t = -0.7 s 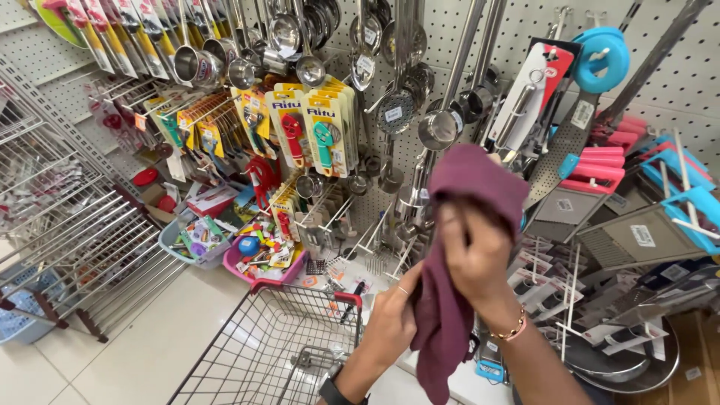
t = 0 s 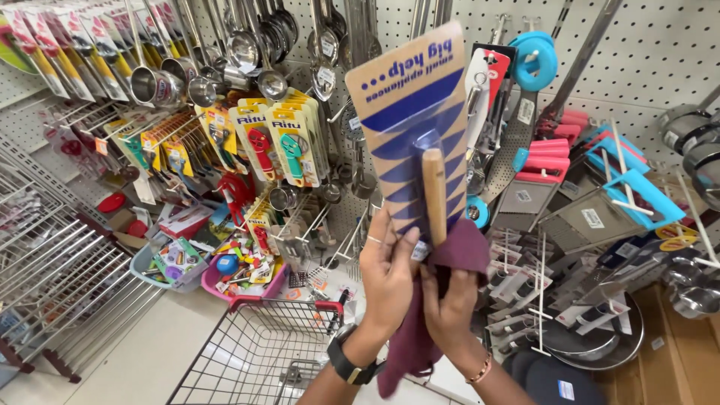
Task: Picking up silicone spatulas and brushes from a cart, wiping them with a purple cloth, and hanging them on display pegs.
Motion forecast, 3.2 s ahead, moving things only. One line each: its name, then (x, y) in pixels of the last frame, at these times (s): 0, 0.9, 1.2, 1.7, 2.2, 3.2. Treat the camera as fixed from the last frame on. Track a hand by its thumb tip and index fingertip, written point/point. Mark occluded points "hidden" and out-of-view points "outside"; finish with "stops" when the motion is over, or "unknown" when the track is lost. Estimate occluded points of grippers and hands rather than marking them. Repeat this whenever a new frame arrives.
purple cloth: (433, 309) (629, 301) (651, 279) (537, 277) (544, 289) (428, 227)
blue silicone spatula in cardboard packaging: (422, 158) (472, 185) (475, 241) (499, 265) (505, 257) (375, 248)
left hand: (412, 232)/(404, 201) (439, 252)/(437, 236) (489, 233)/(500, 197) (481, 255)/(508, 223) (484, 258)/(513, 234) (353, 263)/(361, 238)
right hand: (426, 269)/(447, 248) (713, 210)/outside (707, 207)/outside (510, 256)/(514, 241) (645, 201)/(634, 189) (422, 143)/(468, 89)

